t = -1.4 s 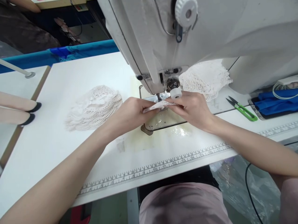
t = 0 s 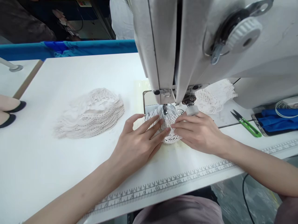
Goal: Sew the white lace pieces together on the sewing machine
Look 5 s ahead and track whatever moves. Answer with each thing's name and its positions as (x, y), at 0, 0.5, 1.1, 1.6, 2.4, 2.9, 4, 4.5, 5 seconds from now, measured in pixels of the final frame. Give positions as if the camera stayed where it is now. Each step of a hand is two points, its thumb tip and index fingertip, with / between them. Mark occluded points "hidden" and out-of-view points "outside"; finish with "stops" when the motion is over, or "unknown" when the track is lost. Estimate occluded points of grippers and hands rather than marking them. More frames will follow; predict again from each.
white lace piece: (166, 122) (166, 117) (166, 114) (163, 115) (162, 109) (162, 109) (159, 104) (156, 108) (168, 134)
left hand: (161, 136)/(172, 130) (160, 127)/(170, 121) (167, 116)/(168, 125) (162, 136)/(172, 131) (162, 125)/(169, 119) (162, 131)/(167, 123) (162, 125)/(167, 118) (157, 122)/(155, 119) (164, 129)/(169, 120)
right hand: (179, 128)/(176, 133) (178, 119)/(173, 123) (171, 116)/(171, 118) (175, 127)/(173, 132) (174, 118)/(171, 121) (173, 126)/(171, 120) (172, 121)/(169, 113) (180, 117)/(170, 115) (178, 121)/(171, 120)

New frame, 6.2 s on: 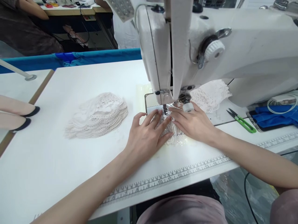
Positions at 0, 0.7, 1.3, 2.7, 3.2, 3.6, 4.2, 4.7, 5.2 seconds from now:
white lace piece: (173, 129) (170, 122) (170, 122) (165, 110) (164, 108) (161, 105) (159, 103) (159, 119) (165, 135)
left hand: (171, 131)/(171, 119) (163, 132)/(168, 121) (161, 131)/(167, 122) (164, 128)/(168, 120) (164, 129)/(168, 121) (164, 124)/(166, 116) (159, 120)/(160, 110) (166, 134)/(169, 143) (167, 139)/(162, 135)
right hand: (176, 119)/(171, 115) (178, 124)/(173, 128) (178, 124)/(172, 128) (175, 121)/(170, 122) (177, 121)/(169, 121) (179, 117)/(170, 115) (182, 114)/(174, 115) (171, 127)/(162, 127) (174, 120)/(171, 121)

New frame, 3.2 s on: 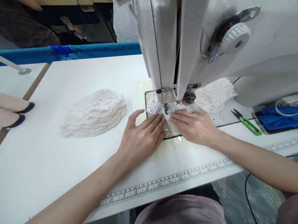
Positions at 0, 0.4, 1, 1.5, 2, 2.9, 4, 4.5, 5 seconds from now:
white lace piece: (165, 107) (162, 104) (160, 101) (160, 120) (165, 135) (157, 153) (157, 150) (158, 151) (157, 153)
left hand: (165, 129)/(169, 121) (165, 124)/(167, 116) (160, 120)/(161, 109) (167, 136)/(170, 146) (168, 140)/(163, 136) (171, 128)/(162, 136) (166, 130)/(165, 124) (163, 130)/(164, 131) (166, 133)/(166, 134)
right hand: (179, 121)/(171, 120) (181, 117)/(171, 115) (184, 114)/(175, 115) (173, 129)/(163, 128) (176, 121)/(172, 121) (171, 136)/(170, 123) (170, 136)/(172, 131) (174, 133)/(172, 132) (173, 135)/(170, 130)

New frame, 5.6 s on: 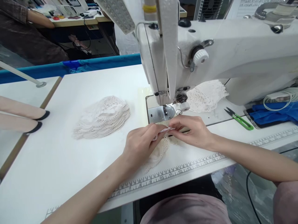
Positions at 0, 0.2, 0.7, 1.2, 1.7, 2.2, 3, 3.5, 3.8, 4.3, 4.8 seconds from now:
white lace piece: (157, 148) (158, 149) (158, 152) (157, 154) (158, 136) (158, 128) (158, 123) (157, 118) (159, 117) (161, 116) (161, 116)
left hand: (166, 130)/(165, 131) (168, 134)/(165, 133) (163, 136)/(172, 135) (165, 134)/(162, 125) (168, 136)/(174, 128) (165, 129)/(173, 121) (166, 125)/(169, 118) (164, 124)/(168, 118) (167, 136)/(164, 129) (158, 118)/(166, 116) (165, 120)/(162, 127)
right hand: (170, 132)/(169, 131) (172, 130)/(169, 131) (177, 139)/(176, 146) (171, 127)/(171, 131) (172, 118)/(172, 120) (177, 119)/(170, 119) (177, 118)/(171, 115) (178, 115)/(172, 115) (176, 117)/(171, 121) (170, 116)/(168, 116) (170, 117)/(168, 118)

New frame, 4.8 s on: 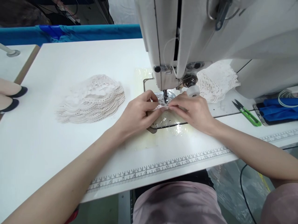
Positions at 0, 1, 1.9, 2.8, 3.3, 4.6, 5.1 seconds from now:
white lace piece: (161, 103) (154, 101) (153, 98) (151, 93) (151, 92) (174, 108) (175, 106)
left hand: (164, 108)/(161, 116) (162, 112)/(168, 107) (163, 118)/(169, 111) (165, 113)/(168, 107) (161, 112)/(163, 103) (158, 115)/(168, 111) (157, 115)/(169, 111)
right hand: (171, 106)/(168, 107) (177, 108)/(171, 110) (180, 107)/(170, 107) (180, 105)/(171, 103) (180, 106)/(169, 106) (178, 106)/(171, 101) (175, 107)/(171, 103)

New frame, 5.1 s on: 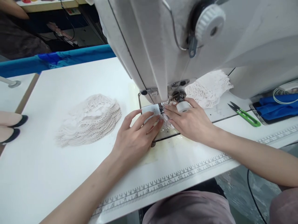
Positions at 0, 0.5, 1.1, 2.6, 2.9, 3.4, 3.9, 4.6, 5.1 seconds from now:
white lace piece: (171, 117) (170, 113) (168, 112) (167, 108) (166, 106) (160, 107) (159, 105) (142, 156) (94, 190)
left hand: (154, 128)/(166, 123) (156, 129)/(166, 125) (155, 128)/(165, 123) (150, 123)/(162, 116) (150, 122)/(161, 113) (152, 121)/(159, 112) (155, 122)/(158, 112) (149, 134)/(138, 151) (72, 165)/(80, 168)
right hand: (171, 118)/(167, 114) (175, 120)/(168, 123) (176, 119)/(168, 122) (176, 118)/(166, 119) (174, 117)/(166, 117) (177, 114)/(167, 113) (173, 114)/(169, 111) (163, 151)/(152, 132) (96, 174)/(111, 170)

